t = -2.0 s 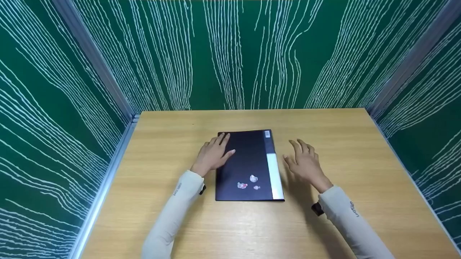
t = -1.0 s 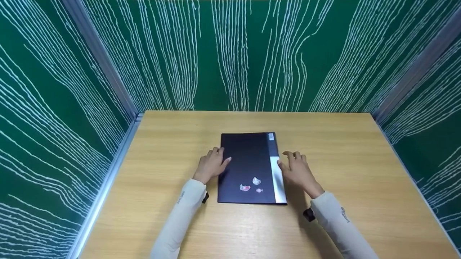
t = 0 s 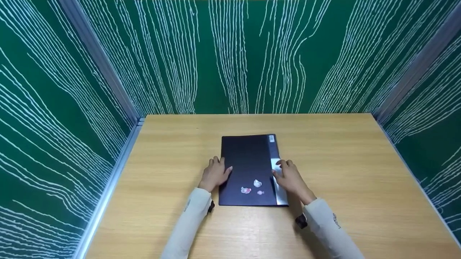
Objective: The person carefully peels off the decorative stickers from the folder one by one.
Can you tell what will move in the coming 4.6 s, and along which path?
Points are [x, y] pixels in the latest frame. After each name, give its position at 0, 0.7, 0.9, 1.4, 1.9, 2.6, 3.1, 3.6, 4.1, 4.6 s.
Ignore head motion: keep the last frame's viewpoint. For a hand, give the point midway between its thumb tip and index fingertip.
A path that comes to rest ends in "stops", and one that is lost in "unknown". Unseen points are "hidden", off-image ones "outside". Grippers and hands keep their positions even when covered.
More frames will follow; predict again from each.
right hand: [284, 166] [280, 170] [277, 171] [270, 173] [268, 176] [267, 179] stops

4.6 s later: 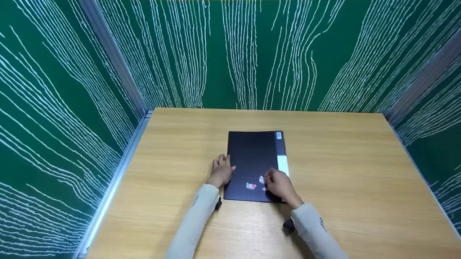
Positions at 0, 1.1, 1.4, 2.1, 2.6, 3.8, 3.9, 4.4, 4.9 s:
white and blue cartoon sticker: [261, 179] [262, 180] [262, 180] [263, 179] [264, 179] [271, 177] [272, 176] [279, 174] [284, 173]
right hand: [276, 177] [277, 179] [277, 179] [279, 178] [280, 179] [287, 177] [288, 176] [296, 175] [300, 173]

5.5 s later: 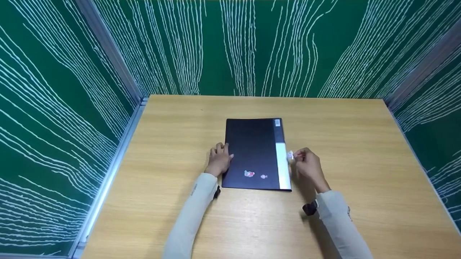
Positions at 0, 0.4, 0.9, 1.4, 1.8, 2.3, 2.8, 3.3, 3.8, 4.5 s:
white and blue cartoon sticker: [290, 155] [295, 156] [301, 157] [304, 159] stops
right hand: [307, 158] [311, 157] [315, 158] [318, 159] [320, 162] [320, 162] [318, 162] stops

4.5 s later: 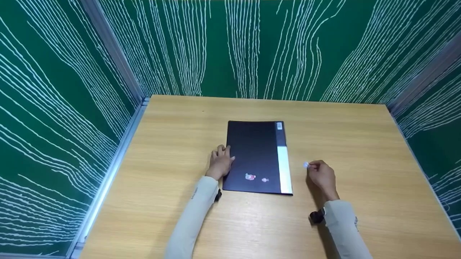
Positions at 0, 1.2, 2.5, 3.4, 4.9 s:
right hand: [319, 164] [310, 157] [274, 163] [266, 171] [262, 174]

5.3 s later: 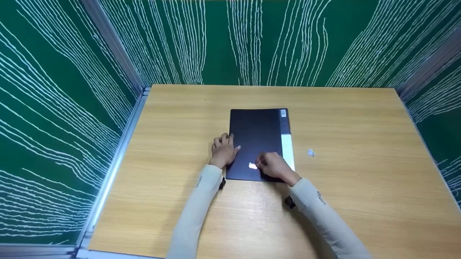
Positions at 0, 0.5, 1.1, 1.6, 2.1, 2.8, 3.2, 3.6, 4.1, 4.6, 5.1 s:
pink and white cartoon sticker: [253, 165] [253, 166] [253, 165] [253, 166] [253, 165] [255, 163] [257, 161] [261, 158] [271, 155] [277, 153] [286, 151]
right hand: [267, 163] [268, 163] [270, 164] [271, 163] [272, 164] [273, 163] [274, 159] [278, 158] [288, 156] [293, 154] [303, 151]

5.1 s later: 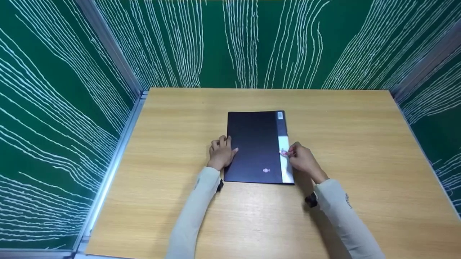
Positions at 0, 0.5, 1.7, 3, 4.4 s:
pink and white cartoon sticker: [283, 153] [291, 153] [300, 157] [301, 158] hidden
right hand: [300, 153] [307, 153] [315, 157] [316, 158] [303, 153]

